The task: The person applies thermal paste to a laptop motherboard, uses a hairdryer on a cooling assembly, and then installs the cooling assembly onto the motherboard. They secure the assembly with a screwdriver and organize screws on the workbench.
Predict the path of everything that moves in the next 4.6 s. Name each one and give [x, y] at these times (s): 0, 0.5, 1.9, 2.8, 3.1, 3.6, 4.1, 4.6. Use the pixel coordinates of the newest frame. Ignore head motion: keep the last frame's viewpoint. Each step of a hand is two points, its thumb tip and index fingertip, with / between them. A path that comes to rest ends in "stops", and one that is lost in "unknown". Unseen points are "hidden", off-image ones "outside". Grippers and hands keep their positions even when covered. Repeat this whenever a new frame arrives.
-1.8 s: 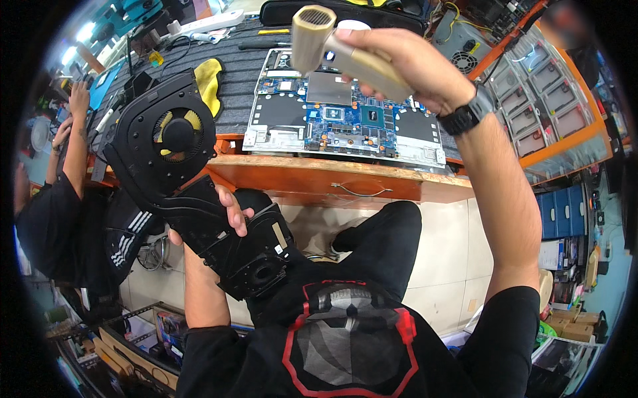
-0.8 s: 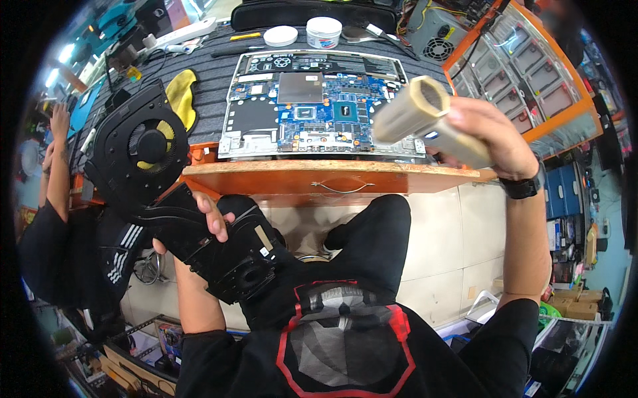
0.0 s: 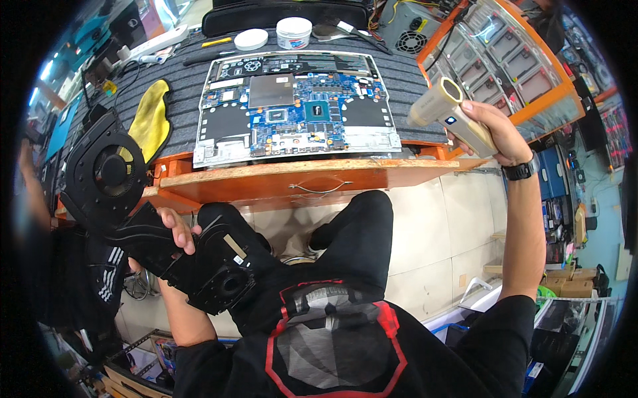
beige handheld hairdryer: [456, 119] [417, 90] hidden [411, 81] stops
black dual-fan cooling assembly: [150, 234] [140, 230] outside [279, 117] [277, 123] [276, 121] [280, 108] [294, 104]
left hand: [131, 276]/[166, 216] [116, 272]/[153, 207] [165, 150]/[181, 21] [231, 177]/[224, 90] [226, 177]/[226, 95] [226, 172]/[229, 91] [222, 158]/[216, 75] [215, 152]/[199, 67]
right hand: [465, 103]/[449, 118] [413, 99]/[427, 87] [383, 115]/outside [344, 140]/[310, 88] [342, 147]/[308, 95] [337, 141]/[302, 91] [339, 128]/[302, 71] [404, 144]/[408, 58]

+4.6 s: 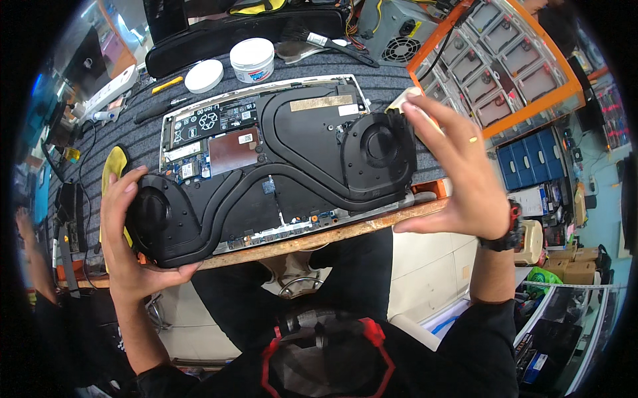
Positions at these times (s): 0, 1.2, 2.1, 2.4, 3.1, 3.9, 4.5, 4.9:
black dual-fan cooling assembly: [264, 184] [266, 205] [273, 197] [273, 202] [269, 194] stops
left hand: [191, 254]/[134, 181] [204, 268]/[168, 192] [213, 262]/[182, 184] [217, 263]/[185, 186] [213, 258]/[183, 176] stops
right hand: [403, 219]/[410, 107] [372, 226]/[355, 163] [377, 220]/[362, 155] [382, 224]/[368, 159] [378, 218]/[363, 152] [378, 216]/[365, 149] [375, 216]/[360, 149] [373, 218]/[359, 150]

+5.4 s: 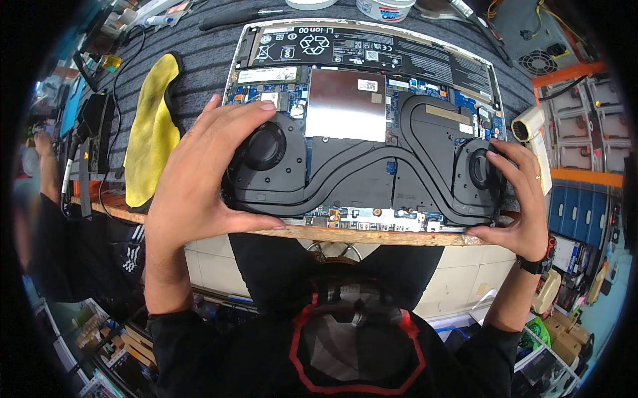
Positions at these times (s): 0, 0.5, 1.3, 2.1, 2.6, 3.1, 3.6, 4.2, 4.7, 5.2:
left hand: [274, 224]/[271, 110] [274, 223]/[272, 112] [276, 222]/[274, 118] [272, 219]/[263, 122] [272, 221]/[259, 119] [271, 225]/[254, 122] [268, 221]/[253, 123] [274, 220]/[261, 124] [266, 224]/[240, 122] [270, 243]/[275, 188]

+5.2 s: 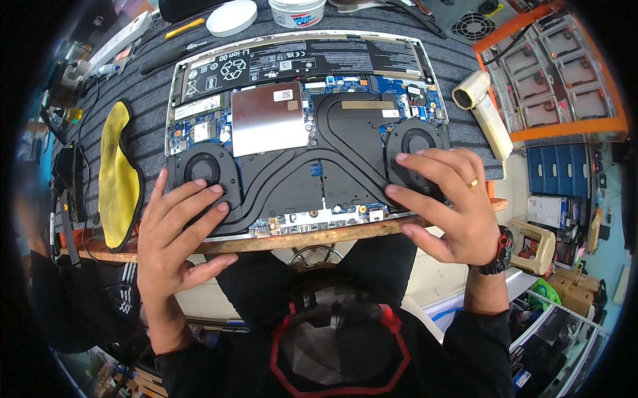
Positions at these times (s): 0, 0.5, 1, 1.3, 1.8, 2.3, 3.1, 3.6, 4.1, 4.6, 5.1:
black dual-fan cooling assembly: [309, 167] [312, 167] [307, 161] [293, 163] [305, 166] stops
black screwdriver: [171, 54] [171, 54] [171, 54] [171, 54] [171, 54] [190, 42] [101, 105] [98, 70] [76, 84] [70, 94] [63, 110]
left hand: [231, 260]/[223, 209] [248, 261]/[243, 207] [257, 242]/[243, 199] [204, 236]/[183, 204] [124, 151]/[114, 138] [178, 56]/[184, 42] [86, 123]/[108, 110] [91, 75]/[102, 69] [70, 88]/[86, 79] [62, 97]/[79, 88] [47, 110]/[66, 95]
right hand: [412, 224]/[398, 193] [385, 211]/[378, 183] [357, 188]/[347, 164] [359, 190]/[350, 160] [498, 161]/[491, 133] [505, 161]/[502, 139] unknown

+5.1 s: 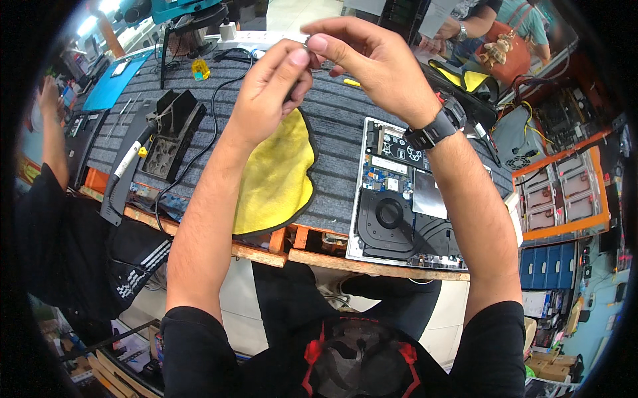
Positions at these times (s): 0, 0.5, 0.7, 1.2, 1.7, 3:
black screwdriver: [299, 70] [516, 149] [527, 215] [525, 238] [529, 240] [467, 193]
left hand: [293, 50]/[314, 62] [374, 50]/[375, 44] [318, 51]/[316, 47] [314, 63]/[314, 59] [312, 60]/[310, 56] [319, 69]/[317, 60]
right hand: [315, 48]/[311, 38] [527, 187]/[512, 157] [543, 233]/[535, 209] [540, 252]/[534, 230] [544, 253]/[537, 229] [475, 196]/[494, 154]

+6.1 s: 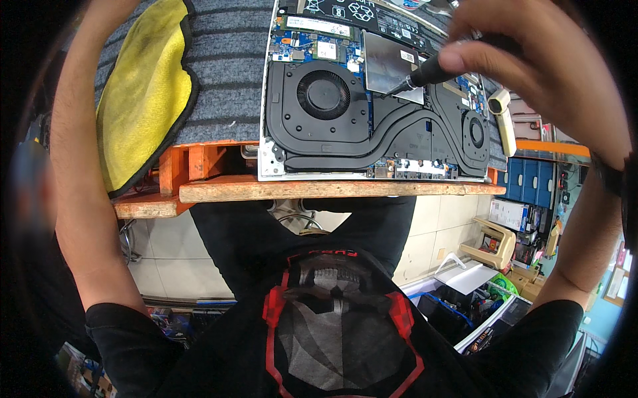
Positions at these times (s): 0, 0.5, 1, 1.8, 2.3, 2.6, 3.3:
black screwdriver: [444, 68] [442, 57] [439, 60] [467, 21] [484, 40] [488, 1] [519, 64]
right hand: [472, 67]/[442, 29] [473, 71]/[446, 35] [471, 73]/[446, 35] [484, 32]/[475, 17] [500, 56]/[492, 35] [509, 22]/[499, 2] [541, 88]/[531, 70]

